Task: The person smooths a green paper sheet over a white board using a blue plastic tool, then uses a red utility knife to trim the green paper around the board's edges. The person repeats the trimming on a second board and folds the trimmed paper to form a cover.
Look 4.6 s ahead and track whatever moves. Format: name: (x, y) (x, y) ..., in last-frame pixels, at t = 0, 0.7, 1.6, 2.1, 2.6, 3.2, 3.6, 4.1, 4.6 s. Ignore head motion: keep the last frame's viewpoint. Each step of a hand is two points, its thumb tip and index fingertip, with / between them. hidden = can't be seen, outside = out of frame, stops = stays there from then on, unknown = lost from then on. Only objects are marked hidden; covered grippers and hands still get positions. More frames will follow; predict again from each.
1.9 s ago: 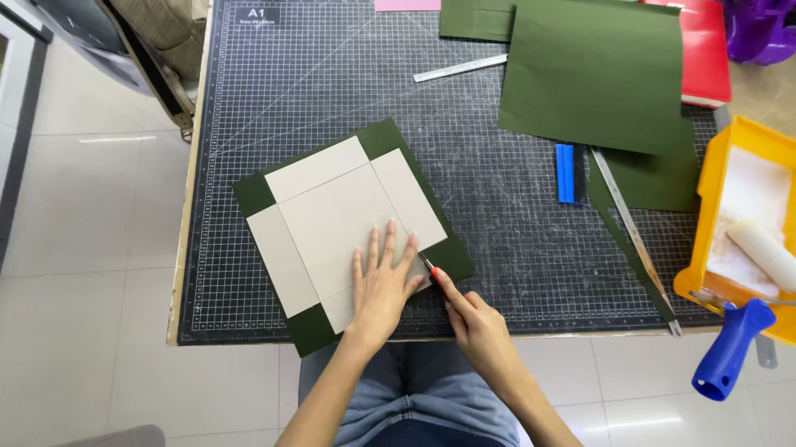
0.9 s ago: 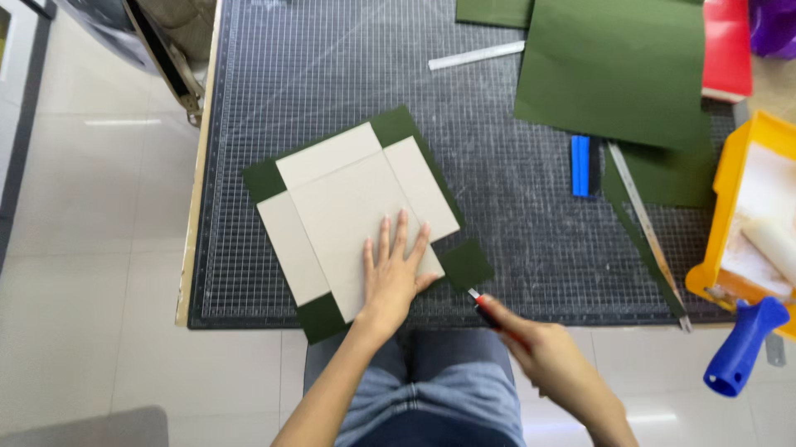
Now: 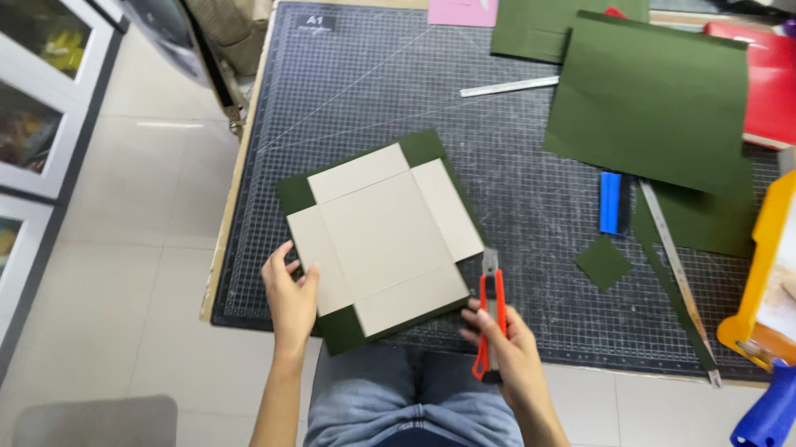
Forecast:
cross-shaped board backed with green paper: (383, 236) (402, 209) (409, 209) (401, 210) (395, 216) (397, 225) (406, 218) stops
red utility knife: (491, 317) (430, 307) (448, 316) (494, 289) (481, 237) (512, 287) (508, 300) (489, 279) (491, 300)
small green paper square: hidden hidden hidden hidden hidden (496, 243) (497, 262) stops
left hand: (316, 266)/(289, 243) (389, 285)/(367, 237) (412, 311)/(404, 253) (366, 267)/(334, 237) (377, 284)/(363, 270) (471, 277)/(464, 243) (468, 279)/(461, 237) stops
right hand: (486, 315)/(479, 303) (445, 338)/(430, 300) (470, 341)/(440, 302) (494, 311)/(493, 270) (487, 262)/(484, 225) (506, 299)/(509, 263) (502, 317)/(501, 278) (491, 302)/(487, 266) (499, 330)/(492, 291)

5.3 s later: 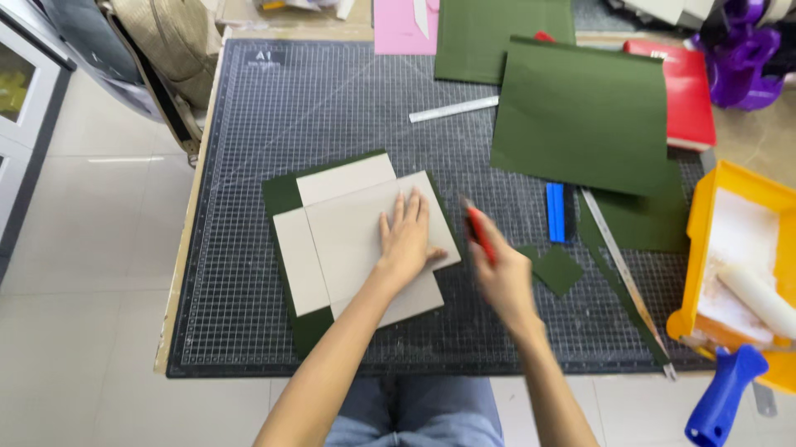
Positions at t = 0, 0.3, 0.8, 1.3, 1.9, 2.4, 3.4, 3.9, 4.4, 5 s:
cross-shaped board backed with green paper: (364, 248) (367, 246) (368, 244) (368, 244) (364, 248) (360, 246) (371, 227) (371, 226) (371, 231) (353, 232)
red utility knife: (479, 233) (446, 199) (447, 195) (477, 274) (519, 278) (435, 322) (400, 329) (411, 329) (444, 311) (442, 239)
small green paper square: hidden hidden hidden hidden hidden (412, 335) (369, 326) (369, 326) (377, 332) (440, 263)
thin green paper strip: (444, 216) (444, 216) (444, 216) (446, 210) (491, 224) (526, 235) stops
left hand: (445, 257)/(423, 197) (439, 261)/(419, 183) (443, 260)/(422, 178) (446, 260)/(422, 185) (413, 268)/(438, 200) (390, 310)/(370, 252) (372, 327)/(379, 266) (373, 327)/(380, 266) (316, 216)/(307, 194) (304, 288)/(272, 270)
right hand: (477, 246)/(481, 210) (449, 210)/(444, 177) (450, 202)/(441, 180) (480, 288)/(469, 253) (514, 280)/(512, 247) (452, 344)/(436, 309) (410, 347)/(387, 312) (431, 352)/(401, 316) (447, 326)/(436, 288) (445, 252)/(435, 218)

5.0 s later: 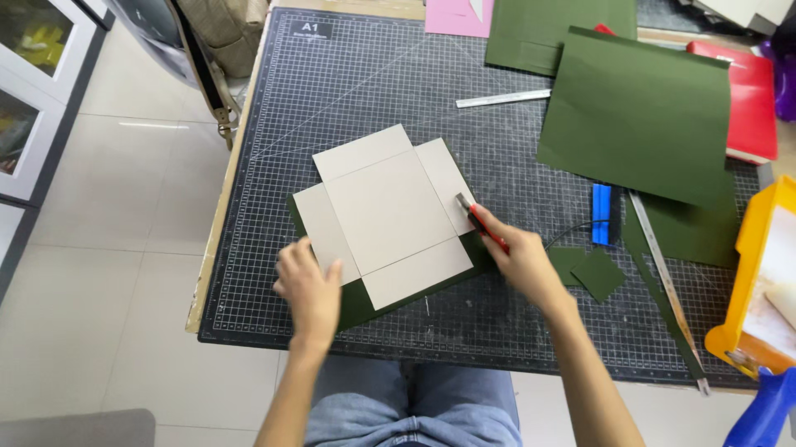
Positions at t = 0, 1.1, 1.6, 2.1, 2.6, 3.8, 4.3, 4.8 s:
cross-shaped board backed with green paper: (391, 211) (387, 206) (384, 218) (385, 251) (386, 252) (395, 247) (390, 241) (431, 198)
red utility knife: (484, 226) (491, 288) (577, 263) (483, 211) (476, 208) (568, 333) (585, 349) (465, 317)
small green paper square: (480, 251) (482, 242) (548, 223) (563, 218) stops
left hand: (337, 263)/(307, 241) (456, 244)/(452, 209) (462, 217)/(440, 165) (458, 285)/(447, 190) (458, 288)/(449, 188) (417, 291)/(434, 210) (330, 337)/(353, 308) (431, 295)/(422, 240)
right hand: (486, 240)/(479, 204) (504, 314)/(491, 271) (563, 269)/(568, 232) (477, 221)/(483, 186) (476, 221)/(471, 190) (559, 321)/(557, 285) (583, 354)/(586, 319) (466, 330)/(459, 292)

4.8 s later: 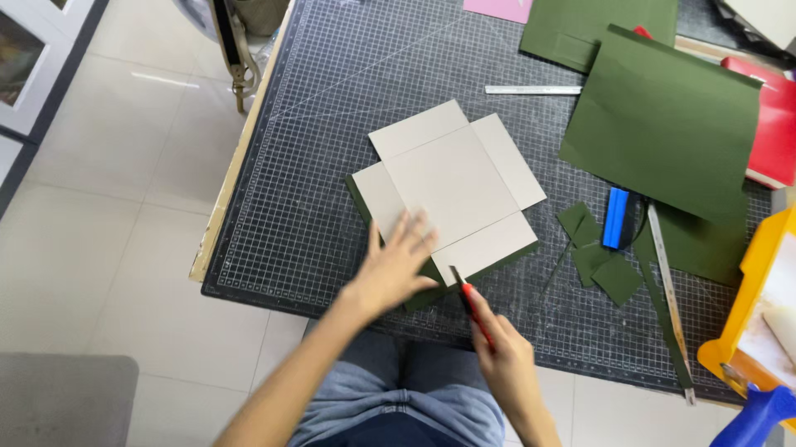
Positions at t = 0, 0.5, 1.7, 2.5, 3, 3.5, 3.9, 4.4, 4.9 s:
cross-shaped board backed with green paper: (450, 186) (449, 190) (450, 188) (414, 204) (407, 216) (406, 208) (406, 200) (407, 226) (387, 249)
red utility knife: (474, 310) (451, 293) (516, 299) (522, 357) (508, 197) (497, 178) (514, 257) (535, 261) (687, 303)
L-shaped metal ruler: (655, 230) (655, 230) (655, 230) (655, 230) (655, 230) (655, 230) (655, 230) (655, 230) (653, 261)
small green paper square: (424, 292) (422, 290) (420, 286) (488, 315) (577, 284) stops
narrow curled green paper strip: hidden hidden hidden (501, 199) (494, 196) (494, 196) (494, 196) (497, 180) (484, 168)
left hand: (439, 285)/(436, 228) (431, 289)/(441, 229) (418, 162)/(419, 134) (444, 260)/(446, 228) (471, 248)/(470, 159) (470, 245)/(473, 153) (475, 244)/(471, 154) (466, 256)/(461, 165) (383, 216)/(344, 164)
right hand: (473, 324)/(471, 285) (459, 321)/(448, 279) (510, 306)/(513, 265) (519, 370)/(514, 331) (504, 204)/(512, 168) (500, 183)/(496, 151) (512, 267)/(510, 230) (531, 261)/(537, 221) (658, 313)/(686, 317)

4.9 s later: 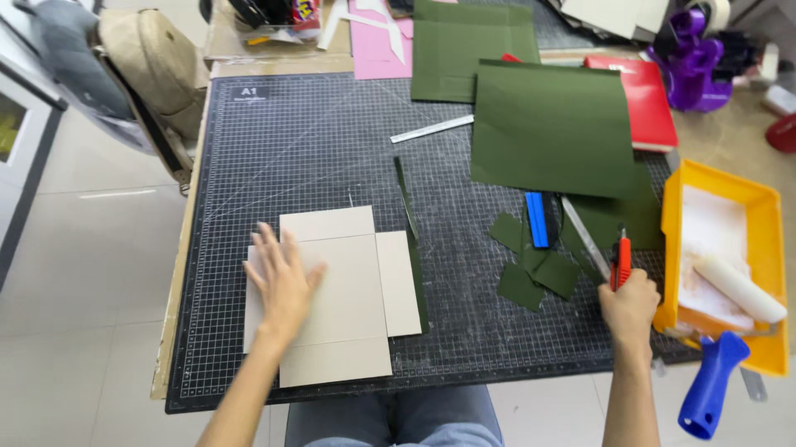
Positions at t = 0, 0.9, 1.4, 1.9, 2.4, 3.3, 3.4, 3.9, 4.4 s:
cross-shaped board backed with green paper: (333, 292) (324, 280) (330, 276) (331, 274) (331, 278) (329, 280) (332, 281) (329, 284) (324, 282)
red utility knife: (622, 263) (604, 256) (470, 307) (457, 343) (477, 374) (489, 370) (524, 360) (613, 329) (524, 272)
L-shaped metal ruler: (585, 236) (496, 133) (423, 223) (401, 241) (409, 243) (408, 238) (433, 237) (534, 218) (524, 214)
large green paper sheet: (552, 128) (548, 95) (536, 121) stops
narrow curled green paper strip: (405, 199) (504, 232) (476, 241) stops
left hand: (329, 265)/(283, 229) (502, 265)/(487, 211) (376, 362)/(375, 311) (431, 267)/(414, 227) (426, 259)/(401, 214) (416, 272)/(397, 224) (413, 273)/(394, 223) (385, 385)/(369, 314) (365, 390)/(339, 307)
right hand: (603, 279)/(626, 276) (550, 275)/(580, 267) (445, 326)/(460, 300) (445, 370)/(459, 340) (452, 393)/(471, 372) (467, 387)/(484, 367) (492, 378)/(510, 359) (580, 343)/(608, 332) (459, 291)/(467, 266)

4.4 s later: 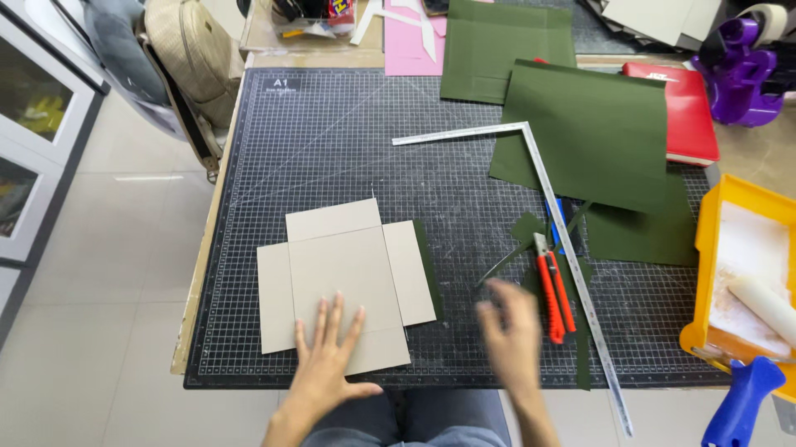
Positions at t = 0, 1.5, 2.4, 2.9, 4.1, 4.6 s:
cross-shaped board backed with green paper: (346, 283) (307, 189) (309, 184) (298, 186) (294, 126) (294, 126)
cross-shaped board backed with green paper: (505, 47) (505, 47) (491, 21) (452, 29) (376, 274) (366, 276)
red utility knife: (552, 292) (552, 292) hidden hidden (566, 305) (510, 351)
large green paper sheet: (582, 134) (589, 132) (605, 172) stops
left hand: (378, 396)/(359, 309) (287, 271)/(296, 221) (308, 260)/(303, 216) (322, 262)/(312, 227) (332, 320)/(288, 276) (412, 365)/(392, 319)
right hand: (483, 306)/(494, 281) (546, 151)/(554, 132) (488, 79)/(490, 82) (563, 73)/(564, 61) (563, 293)/(562, 290) (511, 343)/(506, 341)

